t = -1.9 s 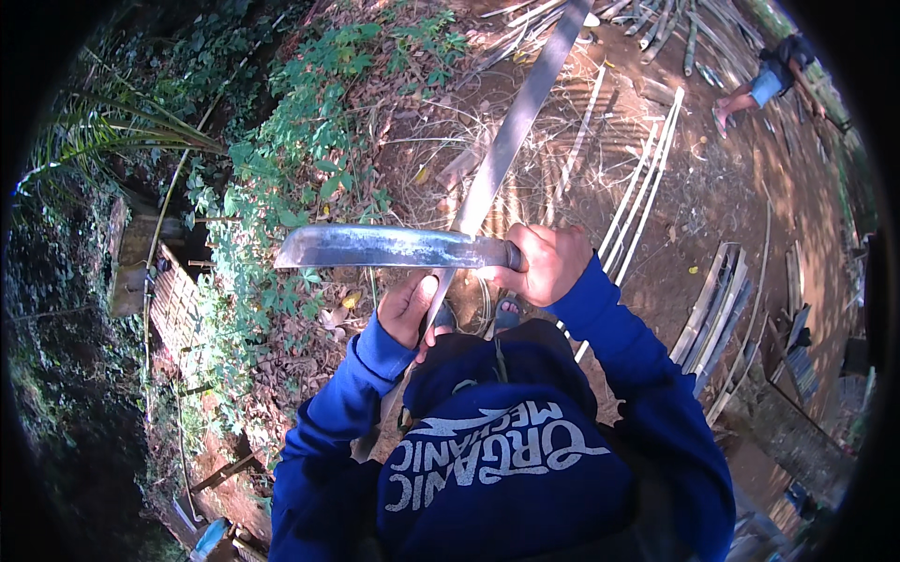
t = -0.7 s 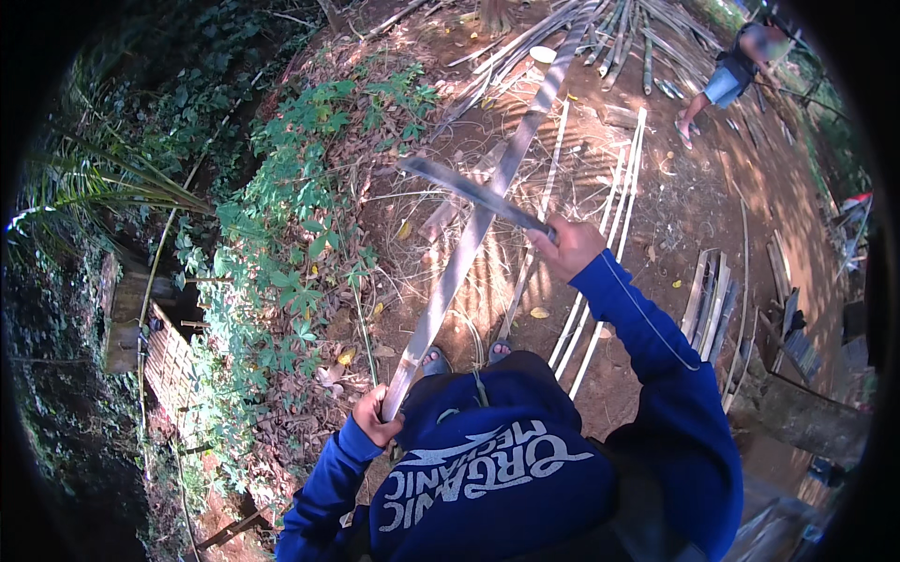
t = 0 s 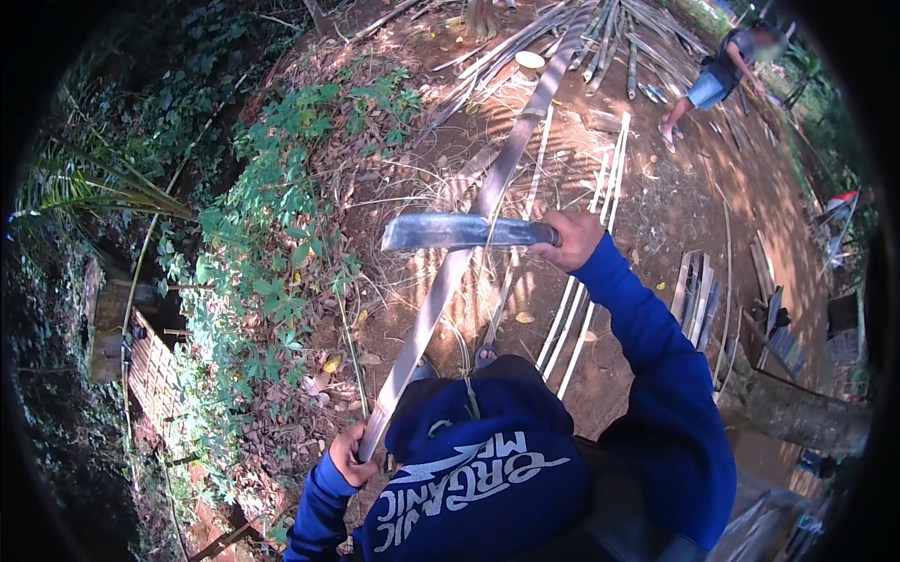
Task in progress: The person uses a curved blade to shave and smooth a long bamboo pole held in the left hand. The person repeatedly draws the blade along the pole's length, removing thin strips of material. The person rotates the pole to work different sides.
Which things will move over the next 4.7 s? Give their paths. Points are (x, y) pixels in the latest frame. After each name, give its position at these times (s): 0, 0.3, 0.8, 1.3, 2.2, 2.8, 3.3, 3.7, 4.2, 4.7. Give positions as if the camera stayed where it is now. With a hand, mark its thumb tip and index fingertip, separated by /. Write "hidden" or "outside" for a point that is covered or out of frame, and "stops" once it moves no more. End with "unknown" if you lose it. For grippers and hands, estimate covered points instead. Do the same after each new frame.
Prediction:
curved steel machete: (478, 232) (486, 183) (476, 149) (421, 241) (396, 317) (410, 341) (432, 307) (466, 246) (541, 151) (506, 177)
long flat bamboo slat: (458, 260) (439, 237) (474, 246) (466, 274) (459, 260) (470, 254) (478, 253) (459, 272) (478, 248) (492, 243)
left hand: (379, 460)/(380, 438) (374, 460)/(369, 448) (367, 468)/(366, 451) (369, 465)/(368, 456) (412, 339)/(423, 340) (414, 346)/(425, 355) (408, 382)/(407, 398) (403, 391)/(403, 403) (393, 422)/(389, 435) (413, 406)/(410, 417)
right hand: (531, 245)/(550, 226) (541, 204)/(560, 199) (492, 209)/(507, 222) (444, 295)/(459, 293) (449, 347)/(460, 333) (482, 313)/(493, 302) (522, 274)/(531, 268) (554, 240)/(565, 229) (591, 195)/(602, 193) (568, 213)/(577, 206)

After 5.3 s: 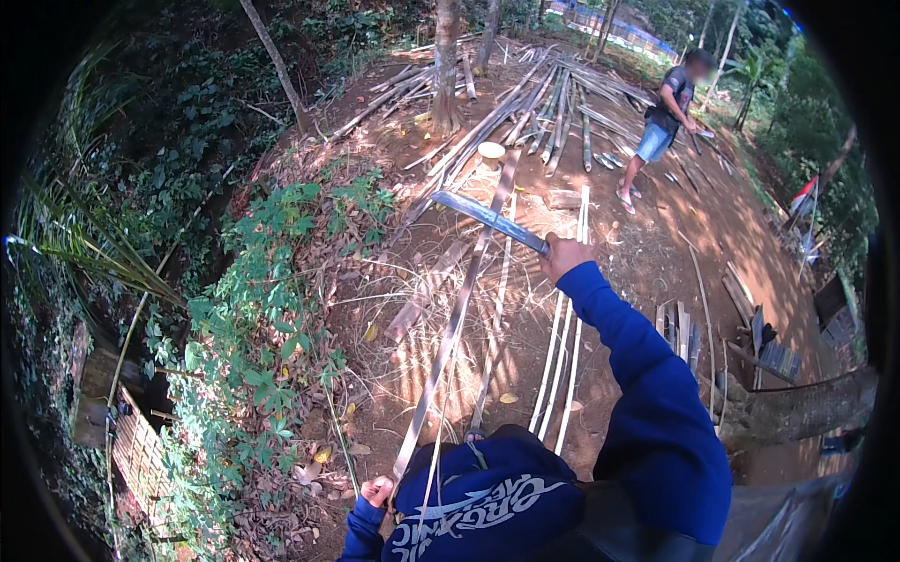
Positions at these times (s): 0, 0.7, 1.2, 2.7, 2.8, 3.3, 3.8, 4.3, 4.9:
curved steel machete: (498, 223) (622, 186) (529, 201) (519, 202) (520, 197) (514, 214) (516, 198) (526, 217) (382, 389)
long flat bamboo slat: (453, 326) (448, 358) (453, 358) (441, 358) (439, 364) (446, 374) (454, 365) (441, 373) (418, 361)
left hand: (388, 482)/(389, 496) (384, 507)/(380, 510) (397, 516)/(393, 517) (366, 514)/(384, 519) (364, 514)/(383, 521) (382, 523)/(384, 518) (414, 478)/(411, 463) (408, 463)/(421, 471) (392, 445)/(397, 444)
right hand: (542, 258)/(549, 251) (597, 212)/(602, 214) (507, 235)/(509, 245) (492, 229)/(498, 240) (493, 230)/(496, 238) (496, 232)/(493, 242) (497, 226)/(487, 242) (527, 255)/(513, 271) (435, 392)/(457, 367)

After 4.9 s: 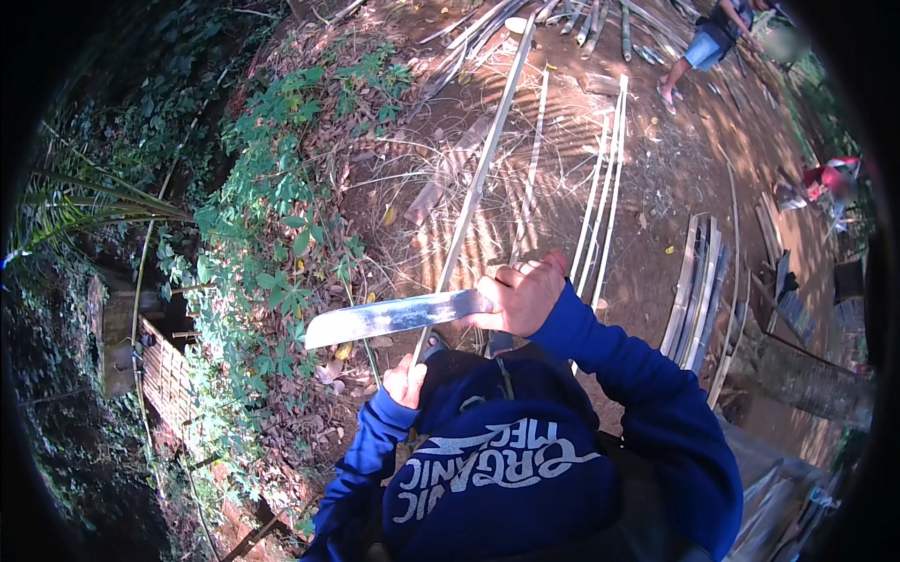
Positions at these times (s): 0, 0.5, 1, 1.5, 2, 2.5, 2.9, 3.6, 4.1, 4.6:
curved steel machete: (411, 313) (408, 263) (447, 156) (454, 266) (547, 66) (532, 92) (697, 27) (451, 161) (438, 245) (538, 50)
long flat bamboo slat: (450, 267) (444, 244) (445, 237) (458, 224) (465, 219) (457, 203) (463, 224) (455, 240) (438, 219) (438, 227)
left hand: (421, 369)/(426, 364) (417, 360)/(418, 352) (419, 363)/(425, 357) (423, 361)/(428, 365) (439, 355)/(431, 375) (432, 344)/(428, 364) (428, 370)/(431, 390) (427, 366)/(426, 378) (421, 374)/(404, 373) (416, 383)/(400, 382)
right hand: (475, 316)/(502, 286) (496, 252)/(522, 217) (521, 211)/(553, 186) (541, 221)/(574, 195) (599, 135)/(626, 130) (609, 138)/(633, 123) (698, 49)/(692, 77) (539, 206)/(565, 189) (520, 261)/(538, 223) (582, 126)/(604, 130)

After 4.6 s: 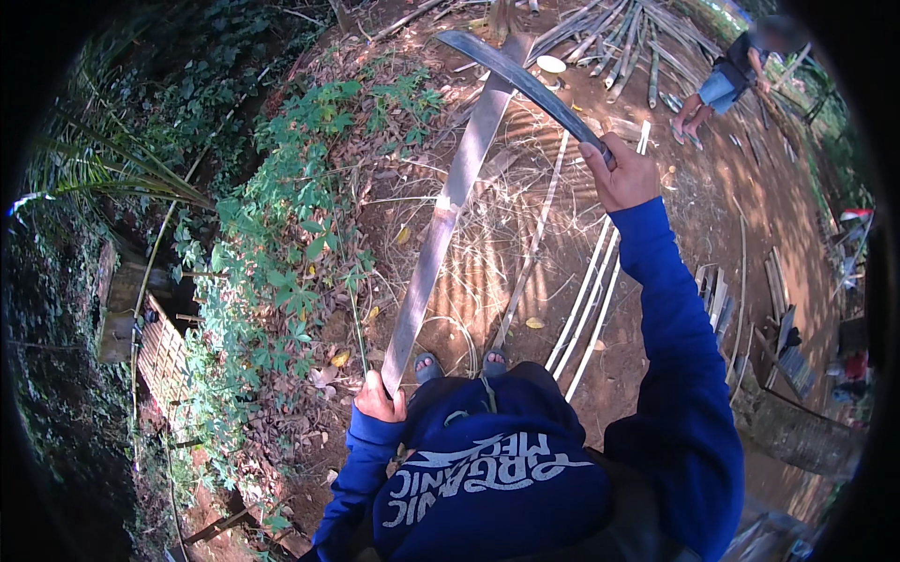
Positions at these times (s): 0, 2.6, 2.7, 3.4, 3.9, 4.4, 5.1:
curved steel machete: (534, 89) (417, 269) (417, 270) (426, 261) (520, 280) (489, 276) (410, 242)
long flat bamboo slat: (436, 246) outside hidden (243, 62) outside (371, 264) (337, 362)
right hand: (569, 159)/(591, 164) (446, 312)/(429, 296) (446, 315)/(430, 298) (451, 307)/(441, 294) (507, 325)/(507, 311) (521, 284)/(487, 301) (408, 259)/(409, 254)

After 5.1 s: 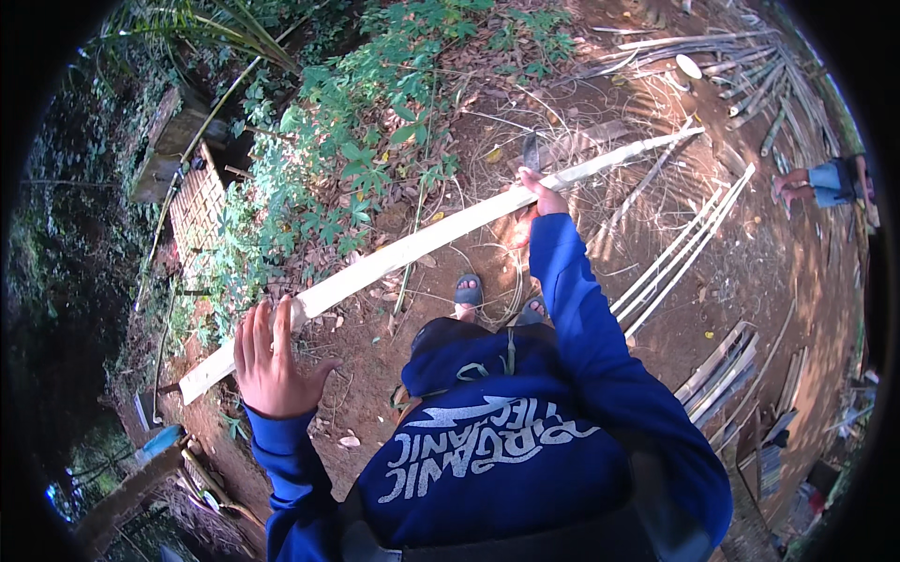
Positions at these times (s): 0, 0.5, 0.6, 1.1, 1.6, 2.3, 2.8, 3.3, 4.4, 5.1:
curved steel machete: (530, 157) (567, 173) (579, 213) (388, 301) (458, 254) (518, 241) (403, 292) (427, 291) (493, 265) (586, 226)
long flat bamboo slat: (422, 243) (459, 239) (467, 228) (476, 239) (458, 256) (475, 252) (471, 264) (473, 275) (518, 264) (545, 272)
left hand: (331, 359)/(282, 298) (349, 325)/(341, 332) (370, 314)/(363, 307) (386, 327)/(370, 324) (378, 333)/(364, 335) (387, 337)/(374, 338) (388, 346)/(375, 347) (407, 346)/(394, 344) (410, 377)/(395, 374) (443, 414)/(426, 408)
right hand: (523, 173)/(523, 169) (572, 183)/(550, 190) (579, 227)/(587, 229) (436, 336)/(457, 321) (490, 286)/(516, 287) (540, 271)/(560, 275) (449, 319)/(484, 321) (468, 312)/(501, 311) (542, 289)/(563, 291) (617, 251)/(625, 260)

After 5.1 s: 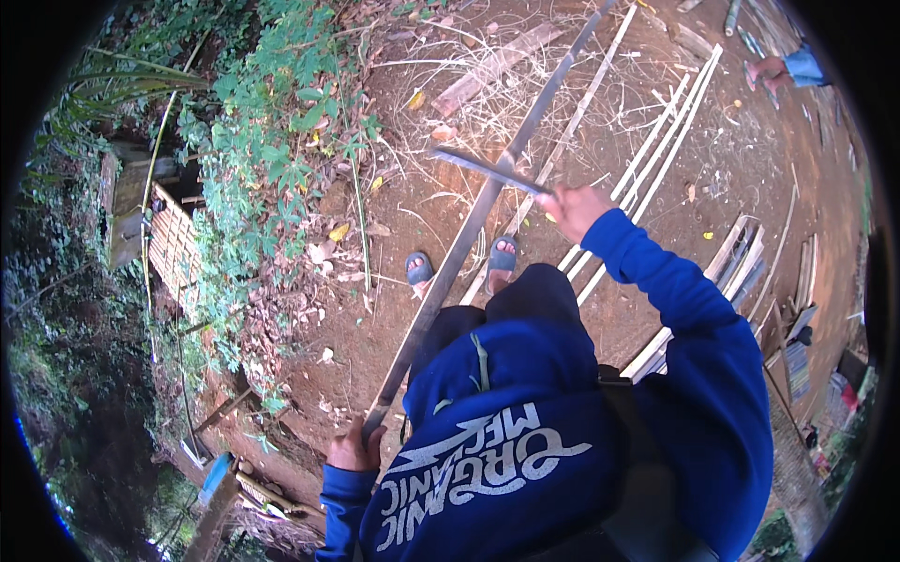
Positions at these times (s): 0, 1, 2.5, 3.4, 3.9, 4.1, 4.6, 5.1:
curved steel machete: (499, 174) (486, 237) (525, 183) (441, 282) (465, 267) (555, 217) (429, 302) (459, 272)
long flat bamboo slat: (464, 242) (461, 266) (458, 267) (469, 206) (462, 192) (455, 195) (495, 227) (511, 220)
left hand: (381, 427)/(365, 423) (385, 444)/(370, 438) (309, 507)/(304, 488) (467, 224)/(443, 205) (465, 209)/(458, 201) (438, 240)/(436, 238) (457, 322)/(457, 317) (469, 323)/(467, 306)
right hand: (544, 198)/(564, 202) (550, 259)/(568, 255) (477, 207)/(488, 213) (406, 299)/(419, 292) (473, 291)/(467, 307) (556, 256)/(549, 261) (494, 321)/(531, 299) (544, 303)/(594, 271)

